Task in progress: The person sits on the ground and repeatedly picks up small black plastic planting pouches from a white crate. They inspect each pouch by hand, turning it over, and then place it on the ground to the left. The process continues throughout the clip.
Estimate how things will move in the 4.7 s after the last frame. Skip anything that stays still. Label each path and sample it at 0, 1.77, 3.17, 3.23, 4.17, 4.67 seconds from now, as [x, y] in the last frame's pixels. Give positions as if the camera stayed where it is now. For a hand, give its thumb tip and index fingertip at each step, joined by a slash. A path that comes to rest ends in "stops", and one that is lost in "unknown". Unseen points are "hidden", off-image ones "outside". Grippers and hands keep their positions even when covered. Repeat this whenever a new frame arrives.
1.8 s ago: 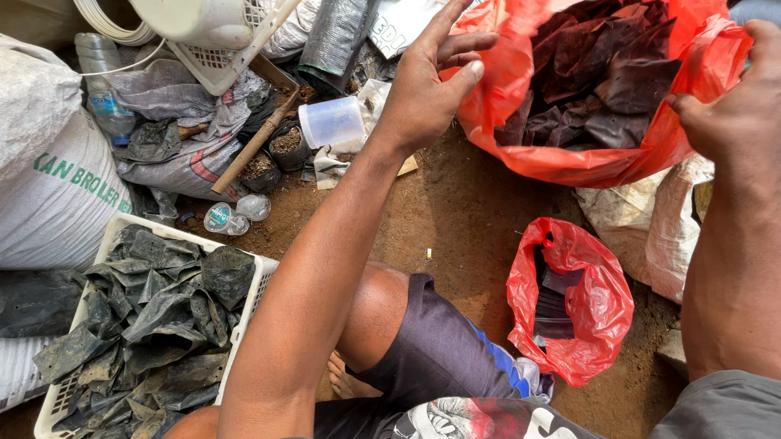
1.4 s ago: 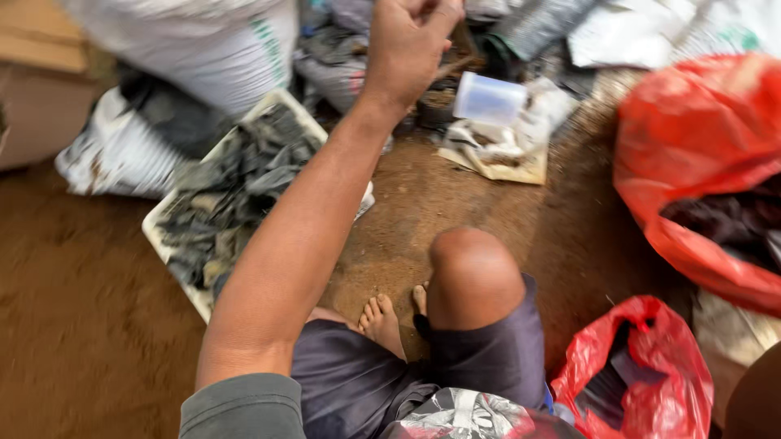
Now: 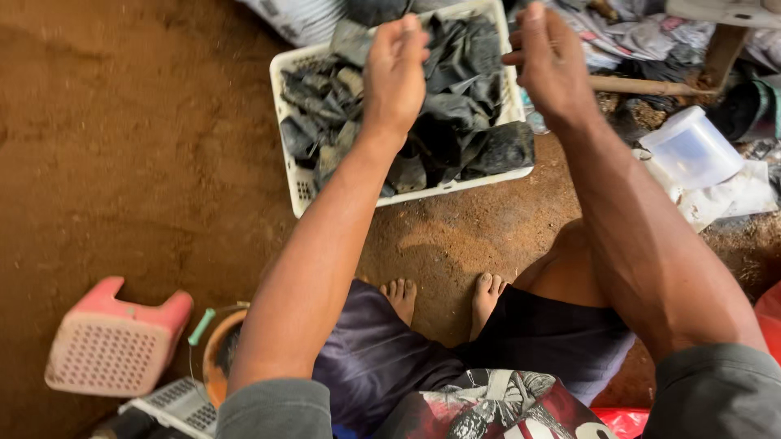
black plastic planting pouch: hidden [397, 108] [169, 226] [181, 244] [186, 228] [186, 228]
muddy black planting pouch: [406, 171] [406, 171] [399, 150] [398, 152] [395, 90] [385, 101]
left hand: [409, 22]/[418, 28] [403, 92]/[402, 85] [175, 200]/[142, 206] [198, 180]/[152, 169] [376, 81]/[387, 86] [353, 83]/[364, 94]
right hand: [530, 13]/[513, 27] [453, 26]/[445, 45] [421, 158]/[419, 137] [415, 150]/[416, 143] [450, 90]/[459, 92] [448, 92]/[448, 104]

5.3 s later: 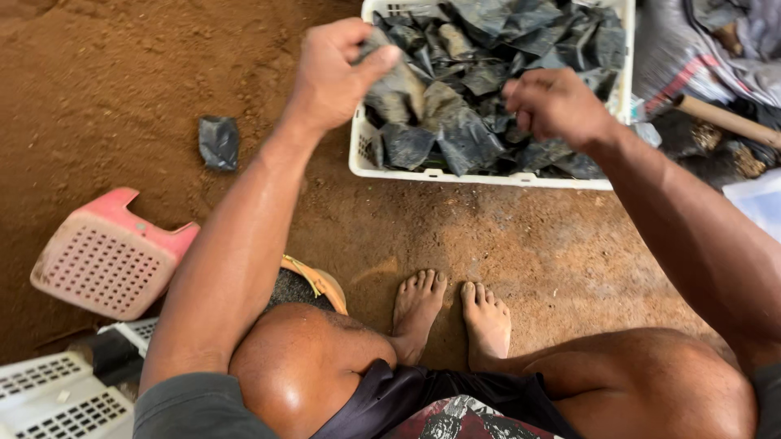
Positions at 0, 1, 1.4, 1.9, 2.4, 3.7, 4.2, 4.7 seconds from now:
muddy black planting pouch: [393, 83] [260, 162] stops
black plastic planting pouch: hidden [532, 97] [554, 102] [581, 92] [547, 63] [275, 201] stops
black plastic planting pouch: [466, 140] [466, 140] [466, 140] [466, 140] [466, 140] [499, 91] [524, 103] [553, 63]
left hand: [395, 50]/[392, 55] [501, 51]/[478, 83] [500, 43]/[500, 73] [504, 68]/[504, 83] [507, 68]/[484, 98] [470, 114]/[466, 105] [506, 106]/[476, 62] [501, 89]/[487, 86]
right hand: [511, 91]/[514, 113] [579, 76]/[570, 53] [589, 102]/[590, 105] [604, 73]/[598, 85] [583, 90]/[586, 100] [523, 116]/[527, 122] [585, 83]/[587, 80] [610, 74]/[619, 88]

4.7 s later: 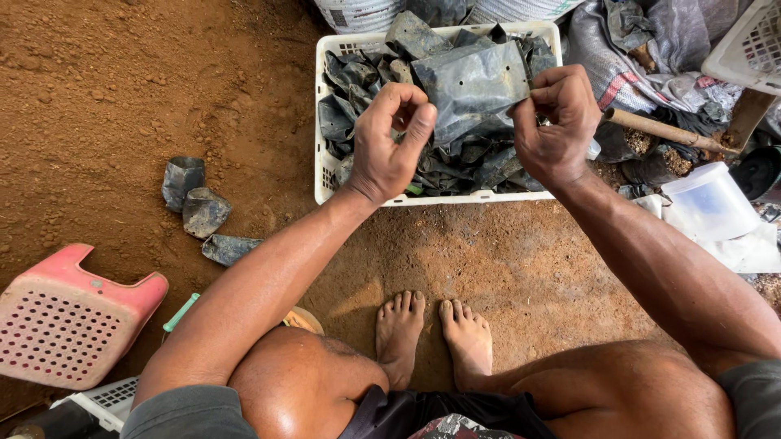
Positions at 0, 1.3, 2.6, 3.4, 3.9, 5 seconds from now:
black plastic planting pouch: [473, 88] [240, 211] stops
black plastic planting pouch: hidden [483, 115] [509, 81] [495, 87] [472, 106] [253, 141]
left hand: [435, 114]/[424, 112] [376, 117]/[363, 91] [492, 134]/[493, 115] [485, 137]/[476, 146] [442, 99]/[462, 122] [466, 111]/[456, 104]
right hand: [533, 90]/[542, 102] [507, 89]/[503, 81] [556, 72]/[556, 90] [568, 87]/[558, 73] [520, 89]/[519, 89] [519, 83]/[521, 75]

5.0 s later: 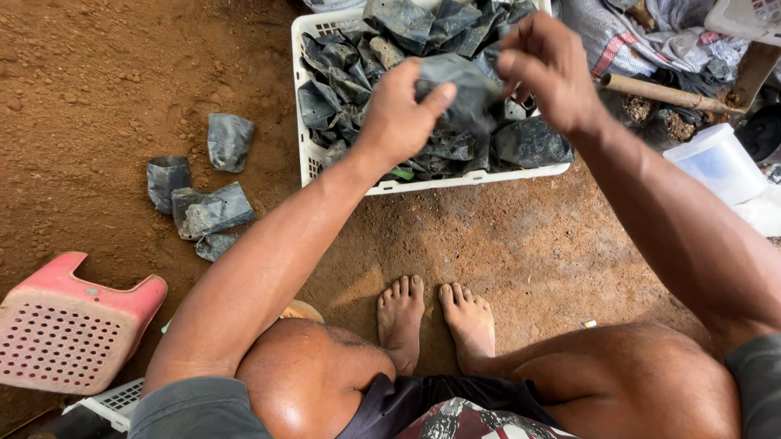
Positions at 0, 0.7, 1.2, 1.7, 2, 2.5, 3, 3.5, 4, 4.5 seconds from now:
black plastic planting pouch: [461, 91] [477, 105] [459, 81] [419, 73] [230, 130] [259, 166] stops
black plastic planting pouch: hidden hidden hidden hidden hidden [465, 110] [446, 103] [479, 59] [444, 60] [292, 117]
left hand: [452, 93]/[442, 86] [434, 69]/[463, 106] [458, 117]/[453, 138] [385, 86]/[408, 97] [211, 111]/[181, 115] [471, 127]/[464, 87] [430, 100]/[416, 117] [451, 151]/[439, 127] [441, 112]/[429, 131] [270, 89]/[271, 95]
right hand: [506, 61]/[508, 51] [533, 88]/[533, 97] [518, 64]/[525, 54] [482, 70]/[492, 75] [484, 109]/[491, 89] [476, 80]/[483, 94] [495, 100]/[498, 87] [539, 59]/[539, 68] [517, 65]/[522, 48] [452, 75]/[445, 74]

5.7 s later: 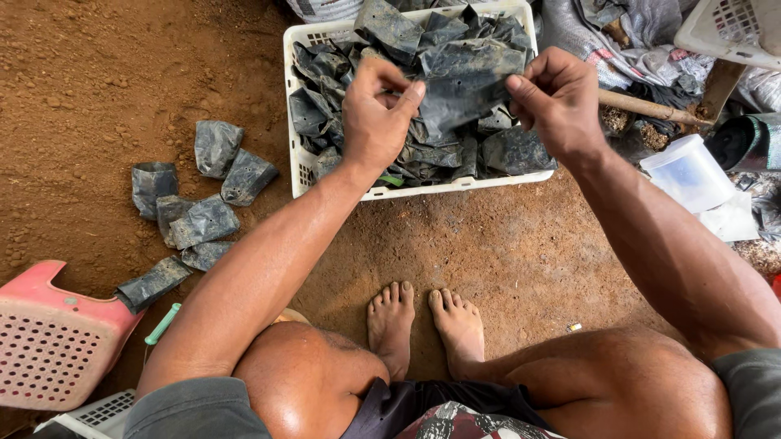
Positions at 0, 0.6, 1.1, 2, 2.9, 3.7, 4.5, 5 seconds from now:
black plastic planting pouch: [469, 83] [452, 76] [475, 85] [291, 77] [226, 190] stops
black plastic planting pouch: hidden hidden hidden [473, 79] [502, 135] [478, 85] [469, 89] [263, 130]
black plastic planting pouch: [517, 151] [517, 151] [517, 151] [517, 151] [517, 151] [517, 151] [517, 151] [533, 136]
left hand: [421, 87]/[412, 83] [412, 83]/[408, 96] [443, 158]/[432, 163] [264, 77]/[260, 94] [485, 141]/[471, 130] [433, 92]/[448, 105] [441, 78]/[480, 87] [244, 107]/[232, 138]
right hand: [513, 77]/[522, 89] [506, 83]/[508, 94] [505, 67]/[511, 69] [491, 87]/[502, 66] [495, 83]/[498, 98] [533, 87]/[534, 91] [509, 76]/[504, 65] [549, 151]/[566, 149]

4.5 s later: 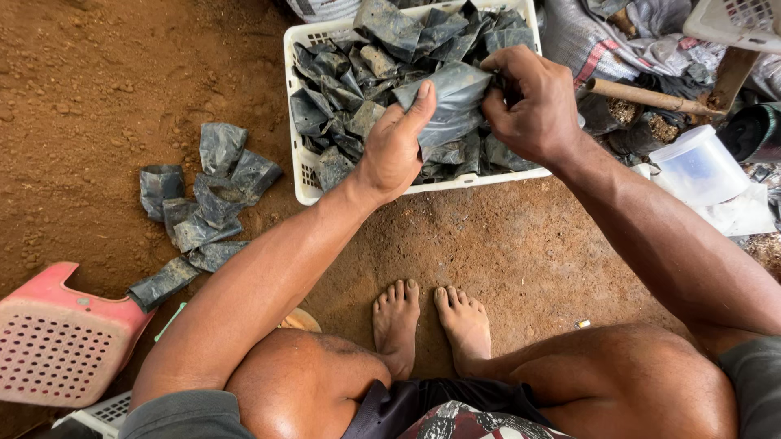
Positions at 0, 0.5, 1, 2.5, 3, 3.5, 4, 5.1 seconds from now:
black plastic planting pouch: [447, 102] [259, 140] [274, 205] stops
black plastic planting pouch: [508, 154] [525, 141] [504, 145] [429, 115] [280, 162] [177, 195] stops
black plastic planting pouch: hidden hidden hidden hidden hidden hidden [496, 89] [470, 78]
left hand: [427, 88]/[468, 94] [240, 118]/[229, 149] [464, 126]/[463, 64] [442, 120]/[432, 143] [236, 153]/[187, 159] [391, 131]/[372, 118] [440, 90]/[433, 48] [461, 120]/[450, 100]
right hand: [498, 82]/[493, 71] [545, 155]/[563, 152] [546, 100]/[532, 115] [489, 93]/[493, 111] [471, 109]/[468, 97] [469, 87]/[464, 78] [522, 73]/[506, 73] [506, 97]/[502, 100]

